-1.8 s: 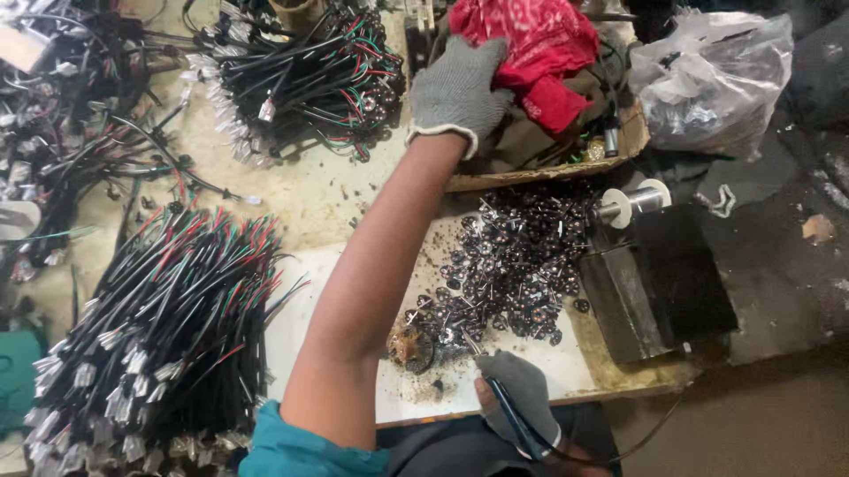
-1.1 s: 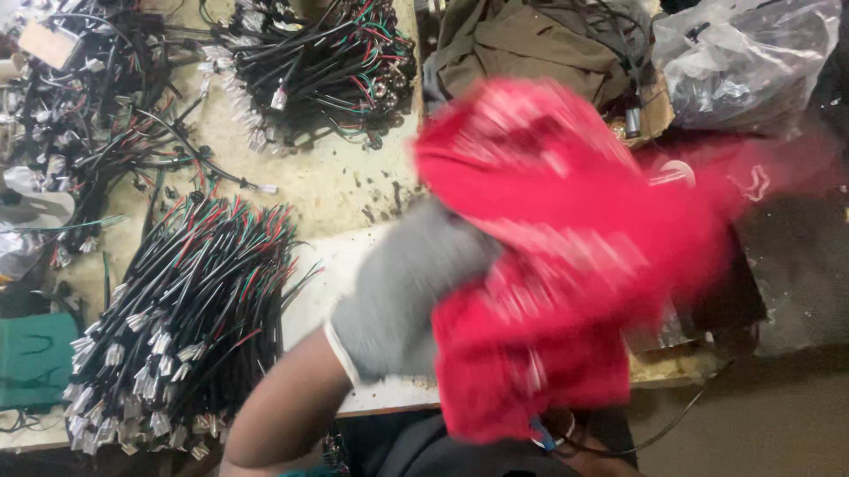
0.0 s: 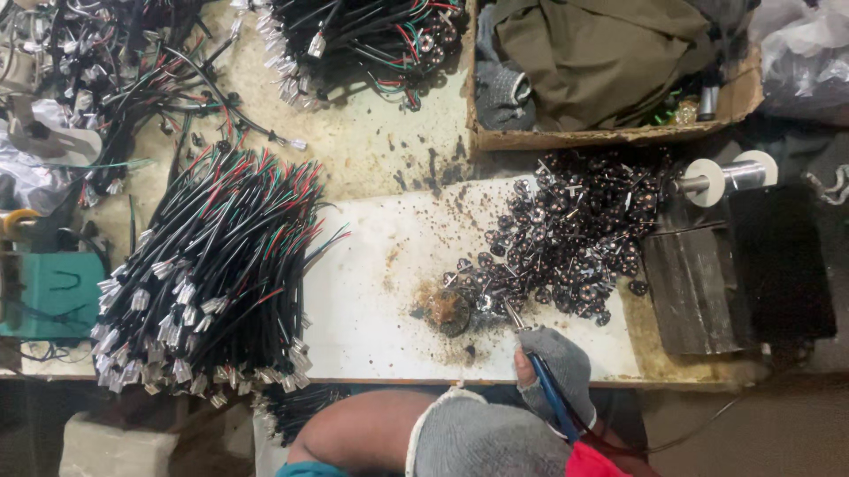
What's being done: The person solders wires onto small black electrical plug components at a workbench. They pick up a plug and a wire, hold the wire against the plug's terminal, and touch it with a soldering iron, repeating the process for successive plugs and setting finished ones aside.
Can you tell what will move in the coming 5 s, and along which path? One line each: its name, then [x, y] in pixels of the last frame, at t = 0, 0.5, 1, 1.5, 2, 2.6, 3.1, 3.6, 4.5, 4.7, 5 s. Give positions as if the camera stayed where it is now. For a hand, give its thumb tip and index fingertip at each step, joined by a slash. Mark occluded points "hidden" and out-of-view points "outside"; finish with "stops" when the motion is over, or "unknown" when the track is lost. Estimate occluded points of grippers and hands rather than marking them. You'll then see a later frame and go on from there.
red patterned cloth: [594, 464] [613, 346] [632, 224] [652, 97] hidden hidden hidden hidden hidden hidden hidden
blue-handled soldering iron: [544, 375] [554, 383] [569, 371] [542, 381] [530, 381] [553, 324] [506, 344] [533, 345] [511, 377] [494, 368] [498, 338]
small round black plug: hidden hidden hidden hidden hidden hidden [481, 327] [503, 331] [453, 366] [452, 354] [456, 342]
left hand: outside/[627, 465] outside unknown
right hand: [519, 350]/[521, 336] [531, 344]/[532, 331] [544, 347]/[545, 332] [513, 361]/[519, 358] [499, 382]/[504, 376] [529, 298]/[541, 295] [485, 336]/[488, 332] [504, 324]/[510, 321] [476, 377]/[470, 361] [471, 357]/[464, 345] [458, 338]/[474, 327]

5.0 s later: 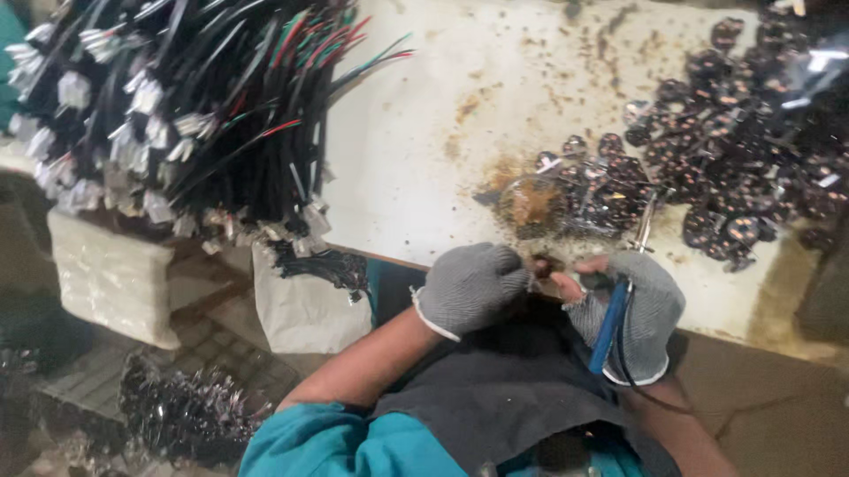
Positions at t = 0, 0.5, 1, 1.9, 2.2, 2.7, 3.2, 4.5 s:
blue-handled soldering iron: [621, 289] [603, 286] [600, 290] [610, 308] [639, 337] [643, 330] [643, 359] [633, 314]
black cable with red and green wires: hidden [245, 132] [234, 166] [488, 271] [543, 308] [539, 301] [534, 315] [522, 296]
left hand: [522, 287]/[517, 281] [256, 152]/[239, 142] [222, 174]/[215, 165] [482, 271]/[479, 279] [539, 315]/[537, 309] [532, 307]/[532, 302] [537, 321]/[548, 277] [535, 308]/[529, 300]
right hand: [557, 271]/[586, 264] [548, 270]/[578, 259] [546, 276]/[576, 259] [544, 291]/[578, 271] [563, 317]/[565, 303] [564, 321]/[572, 312] [565, 335]/[572, 327] [556, 306]/[563, 305]

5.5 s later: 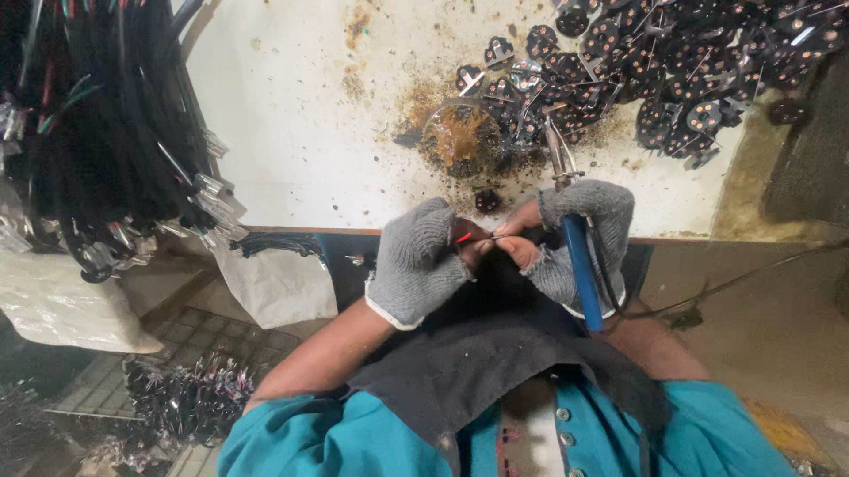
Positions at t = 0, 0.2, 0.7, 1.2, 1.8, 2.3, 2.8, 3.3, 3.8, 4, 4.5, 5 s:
blue-handled soldering iron: [573, 225] [571, 225] [569, 222] [546, 226] [552, 239] [547, 274] [545, 277] [545, 280] [536, 274] stops
black cable with red and green wires: [462, 241] [463, 254] [391, 169] [391, 168] [459, 228] [468, 220] [465, 213] stops
left hand: [484, 251]/[472, 240] [484, 254]/[479, 243] [424, 168]/[409, 171] [428, 167]/[411, 165] [463, 235]/[462, 222] [467, 236]/[470, 215] [467, 229]/[456, 213] [470, 222]/[458, 212] [467, 220]/[456, 211] stops
right hand: [502, 237]/[511, 232] [499, 240]/[511, 233] [512, 204]/[525, 209] [496, 217]/[518, 213] [497, 235]/[513, 216] [518, 288]/[526, 255] [524, 270]/[515, 254] [523, 272]/[515, 255] [517, 269]/[510, 253] [520, 274]/[509, 256] stops

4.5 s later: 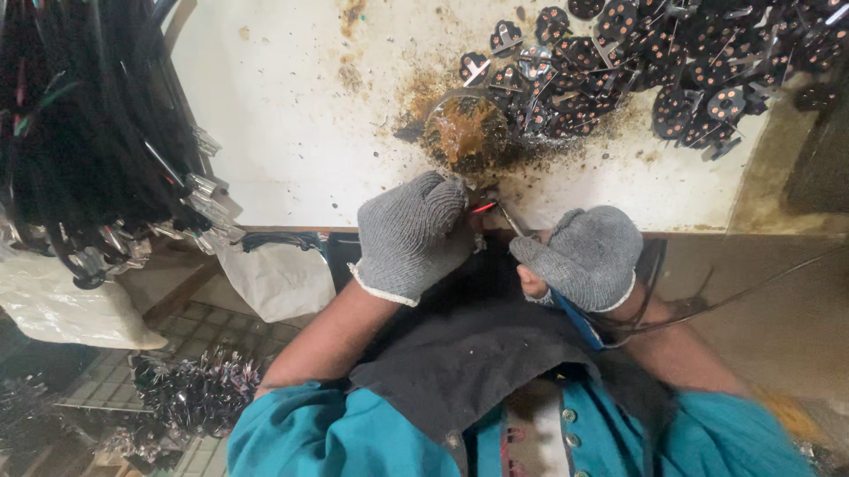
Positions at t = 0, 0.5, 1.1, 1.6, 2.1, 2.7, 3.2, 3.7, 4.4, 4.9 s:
blue-handled soldering iron: [545, 274] [546, 273] [553, 278] [542, 277] [538, 277] [550, 277] [560, 274] [578, 228] [582, 241] [626, 241]
right hand: [525, 269]/[518, 252] [524, 269]/[523, 253] [530, 274]/[528, 255] [526, 272]/[522, 257] [518, 273]/[525, 272] [530, 278]/[539, 265] [530, 264]/[537, 239] [521, 214]/[522, 207] [526, 210]/[528, 201] [561, 210]/[569, 203]

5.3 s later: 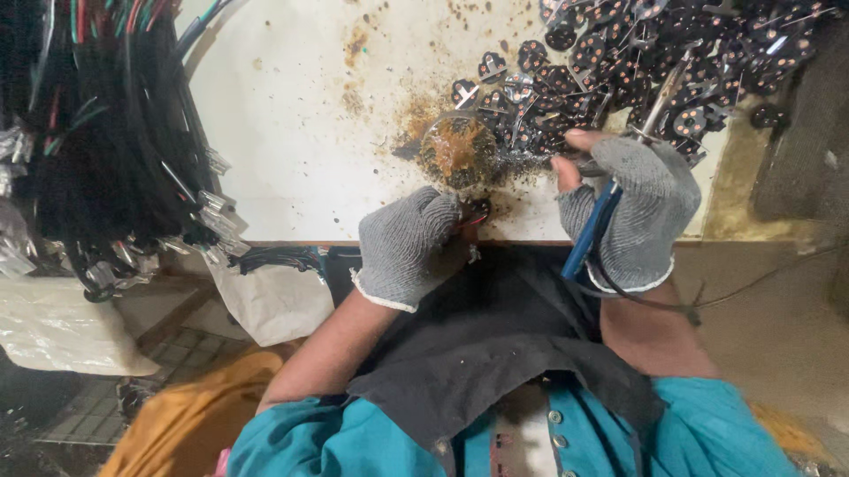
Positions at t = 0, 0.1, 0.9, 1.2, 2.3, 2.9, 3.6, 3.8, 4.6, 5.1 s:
blue-handled soldering iron: [614, 188] [614, 183] [562, 252] [564, 271] [576, 241] [558, 275] [548, 264] [551, 265] [553, 263] [556, 257]
small round black plug: hidden hidden [540, 213] [538, 211] [520, 223] [511, 244] [505, 229] [507, 233] [510, 231] [512, 224]
left hand: [471, 225]/[460, 219] [471, 227]/[460, 218] [476, 224]/[453, 228] [478, 223]/[455, 229] [479, 221]/[456, 223] [468, 236]/[455, 227] [464, 244]/[460, 222] stops
right hand: [556, 158]/[586, 152] [560, 152]/[583, 147] [544, 239]/[537, 227] [545, 253]/[534, 250] [524, 229]/[536, 215] [513, 243]/[519, 237] [505, 231]/[509, 226] [506, 232]/[513, 229] [509, 230]/[520, 233] [510, 230]/[531, 237]

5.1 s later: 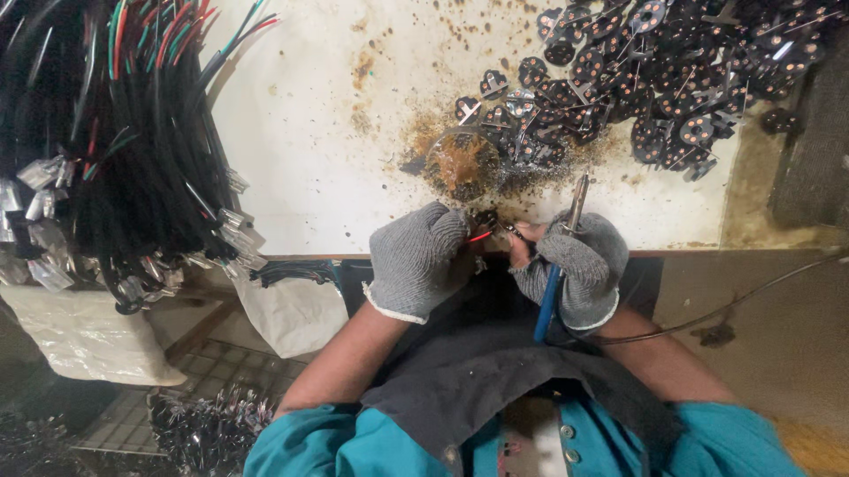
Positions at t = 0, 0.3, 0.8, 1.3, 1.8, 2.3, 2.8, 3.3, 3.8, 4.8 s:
blue-handled soldering iron: [558, 262] [558, 264] [600, 242] [558, 254] [547, 233] [575, 289] [552, 301] [559, 299] [566, 275] [592, 254]
small round black plug: [486, 217] [486, 217] [486, 217] [486, 217] [486, 222] [488, 222] [488, 222] [488, 222] [468, 213] [495, 219]
black cable with red and green wires: [476, 238] [476, 239] [476, 239] [475, 241] [477, 240] [477, 241] [478, 243] [478, 244] [454, 244] [486, 270]
small round black plug: [513, 231] [510, 233] [546, 211] [553, 197] stops
left hand: [469, 250]/[462, 234] [470, 251]/[464, 234] [474, 252]/[464, 232] [472, 256]/[464, 234] [473, 251]/[469, 228] [473, 252]/[462, 237] [472, 257]/[464, 234] [476, 257]/[464, 237] [460, 259]/[449, 247] [494, 277]/[489, 268]
right hand: [512, 237]/[532, 242] [514, 242]/[532, 247] [549, 227]/[559, 208] [511, 238]/[528, 232] [501, 218]/[514, 217] [533, 297]/[546, 256] [528, 288]/[520, 284] [529, 291]/[529, 279] [523, 262]/[520, 258] [516, 268]/[523, 264]

